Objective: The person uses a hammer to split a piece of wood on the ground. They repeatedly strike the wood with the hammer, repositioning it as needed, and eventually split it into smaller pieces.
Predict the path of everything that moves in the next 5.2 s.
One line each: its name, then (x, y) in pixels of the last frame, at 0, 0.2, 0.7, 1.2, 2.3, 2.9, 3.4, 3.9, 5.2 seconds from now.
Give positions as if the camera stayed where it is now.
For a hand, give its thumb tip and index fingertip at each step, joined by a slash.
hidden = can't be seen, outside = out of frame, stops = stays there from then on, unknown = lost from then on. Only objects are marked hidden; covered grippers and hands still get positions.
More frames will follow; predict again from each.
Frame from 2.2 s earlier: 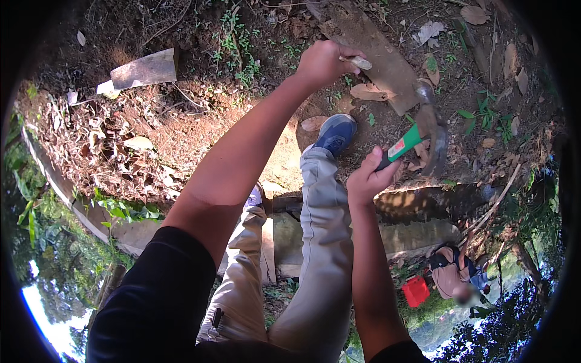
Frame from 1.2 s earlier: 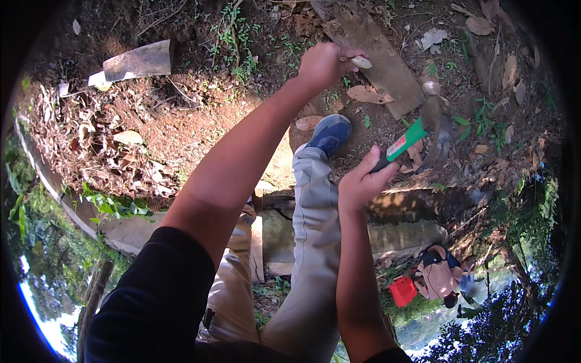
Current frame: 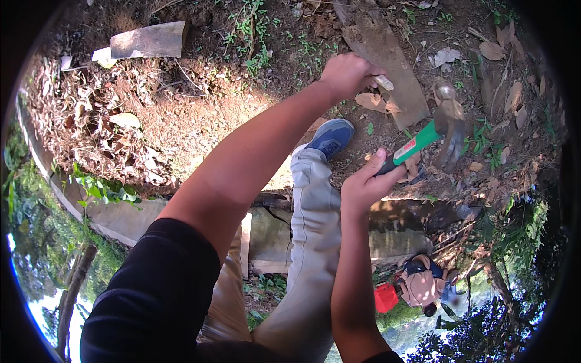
claw hammer with green and black handle: (424, 138) (398, 125) (373, 110) (407, 131) (402, 131) (374, 106) (391, 119) (382, 120) (408, 118)
short pale wooden stake: (381, 82) (375, 72) (369, 70) (374, 69) (373, 69) (368, 67) (341, 58) (326, 79) (371, 67)
left hand: (372, 84)/(382, 75) (374, 77)/(382, 65) (372, 81)/(379, 69) (371, 77)/(380, 65) (370, 79)/(377, 66) (364, 75)/(373, 63) (341, 66)/(346, 52) (330, 86)/(333, 71) (367, 73)/(376, 58)
right hand: (382, 150)/(384, 156) (364, 149)/(366, 156) (352, 140)/(356, 147) (369, 143)/(367, 150) (366, 140)/(364, 145) (359, 130)/(358, 137) (366, 141)/(363, 149) (362, 143)/(360, 150) (380, 137)/(379, 141)

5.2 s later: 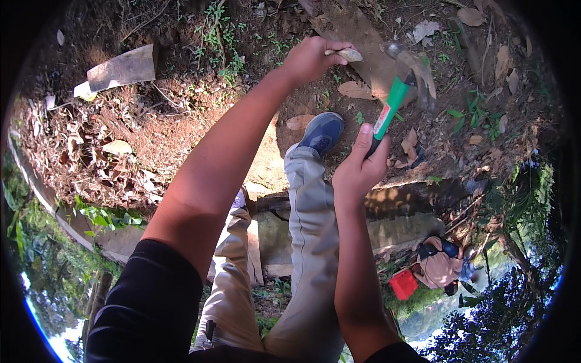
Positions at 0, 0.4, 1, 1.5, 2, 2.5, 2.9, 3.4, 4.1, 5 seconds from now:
claw hammer with green and black handle: (392, 102) (406, 95) (396, 94) (360, 94) (419, 104) (422, 119) (375, 84) (422, 90) (364, 91) (371, 85)
right hand: (365, 127)/(365, 131) (376, 120)/(366, 134) (375, 123)/(361, 132) (351, 127)/(354, 129) (382, 135)/(374, 138) (377, 131)/(368, 134) (362, 116)/(360, 127) (385, 125)/(380, 132) (352, 120)/(353, 124) (359, 117)/(359, 126)

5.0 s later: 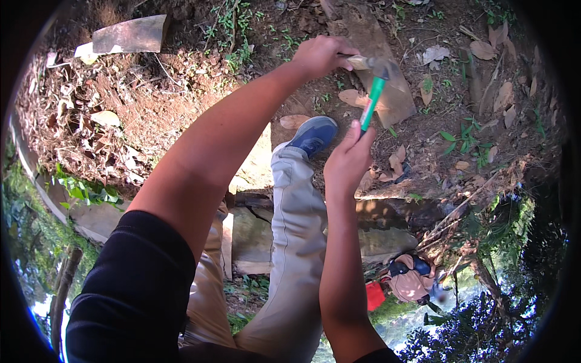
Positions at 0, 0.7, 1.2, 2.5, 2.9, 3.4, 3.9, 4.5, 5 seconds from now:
claw hammer with green and black handle: (374, 95) (404, 101) (361, 91) (436, 118) (430, 91) (423, 99) (419, 130) (367, 85) (401, 85)
short pale wooden stake: (356, 63) (357, 61) (351, 61) (343, 64) stops
thin metal nail: hidden hidden hidden (212, 211) (222, 213) (213, 222) (198, 217) (208, 217) (206, 217)
left hand: (350, 69)/(357, 53) (347, 67)/(354, 53) (346, 67)/(354, 53) (218, 216)/(217, 205) (228, 219)/(227, 207) (214, 218)/(214, 207) (201, 217)/(201, 206) (209, 221)/(209, 211) (205, 222)/(206, 210)
right hand: (357, 124)/(355, 133) (363, 123)/(359, 130) (350, 119)/(352, 128) (391, 130)/(387, 133) (396, 119)/(389, 125) (388, 129)/(379, 134) (378, 124)/(370, 126) (355, 110)/(354, 119) (374, 113)/(365, 120)

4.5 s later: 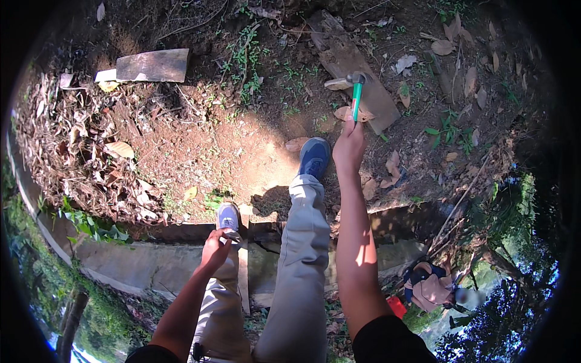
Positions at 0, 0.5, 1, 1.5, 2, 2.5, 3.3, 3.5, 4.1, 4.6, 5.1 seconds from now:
claw hammer with green and black handle: (357, 96) (383, 89) (405, 122) (353, 100) (369, 91) (404, 126) (350, 102) (398, 111) (366, 98) (348, 101) (372, 99)
right hand: (351, 118)/(351, 126) (367, 114)/(361, 123) (377, 132)/(370, 130) (346, 120)/(344, 128) (357, 115)/(352, 128) (369, 128)/(363, 130) (341, 121)/(340, 130) (367, 127)/(355, 129) (354, 120)/(347, 129) (338, 120)/(340, 127) (356, 121)/(351, 126)

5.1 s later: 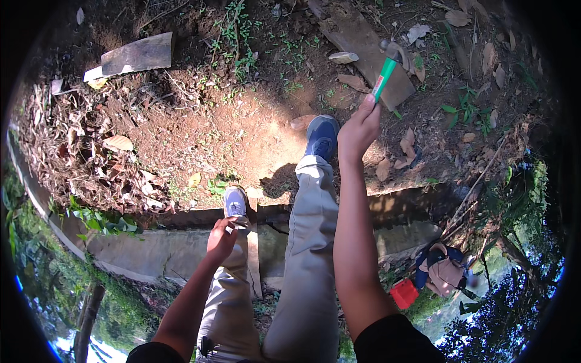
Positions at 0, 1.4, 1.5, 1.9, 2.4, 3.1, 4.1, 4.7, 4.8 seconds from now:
claw hammer with green and black handle: (386, 73) (406, 107) (368, 83) (398, 72) (359, 83) (384, 77) (384, 116) (391, 62) (396, 64)
thin metal nail: (234, 227) (233, 230) (235, 229) (233, 231) (232, 226) (235, 230) (230, 231) (242, 223) (244, 220)
left hand: (236, 231)/(235, 220) (235, 237)/(234, 225) (234, 234)/(234, 222) (234, 237)/(235, 225) (233, 232)/(233, 220) (234, 236)/(233, 224) (233, 233)/(233, 221) (244, 225)/(245, 211) (246, 222)/(246, 208)
right hand: (369, 97)/(362, 103) (374, 101)/(368, 107) (356, 101)/(359, 110) (376, 94)/(372, 101) (347, 102)/(347, 112) (366, 101)/(358, 108) (375, 135)/(366, 145) (387, 73)/(383, 82) (390, 73)/(386, 82)

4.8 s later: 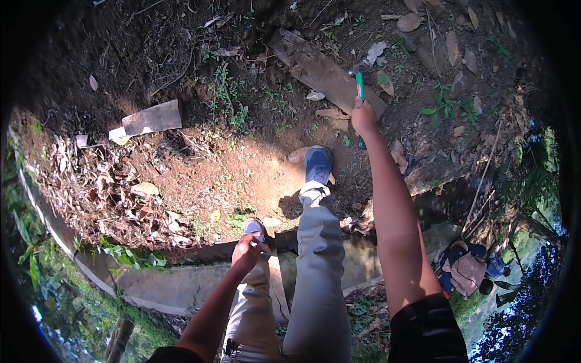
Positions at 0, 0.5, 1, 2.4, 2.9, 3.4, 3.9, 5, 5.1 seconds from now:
claw hammer with green and black handle: (360, 85) (354, 158) (367, 183) (403, 253) (384, 285) (406, 278) (397, 296) (406, 308) (404, 306)
left hand: (259, 245)/(258, 233) (245, 249)/(245, 242) (246, 258)/(246, 245) (173, 272)/(172, 258) (177, 258)/(177, 245) (176, 256)/(175, 241) (178, 285)/(177, 273) (204, 242)/(202, 230) (204, 236)/(202, 225)
right hand: (356, 95)/(356, 104) (343, 173)/(344, 181) (354, 199)/(354, 202) (390, 277)/(391, 275) (382, 304)/(386, 301) (401, 302)/(402, 298) (384, 312)/(384, 310) (393, 316)/(392, 322) (392, 310)/(391, 318)

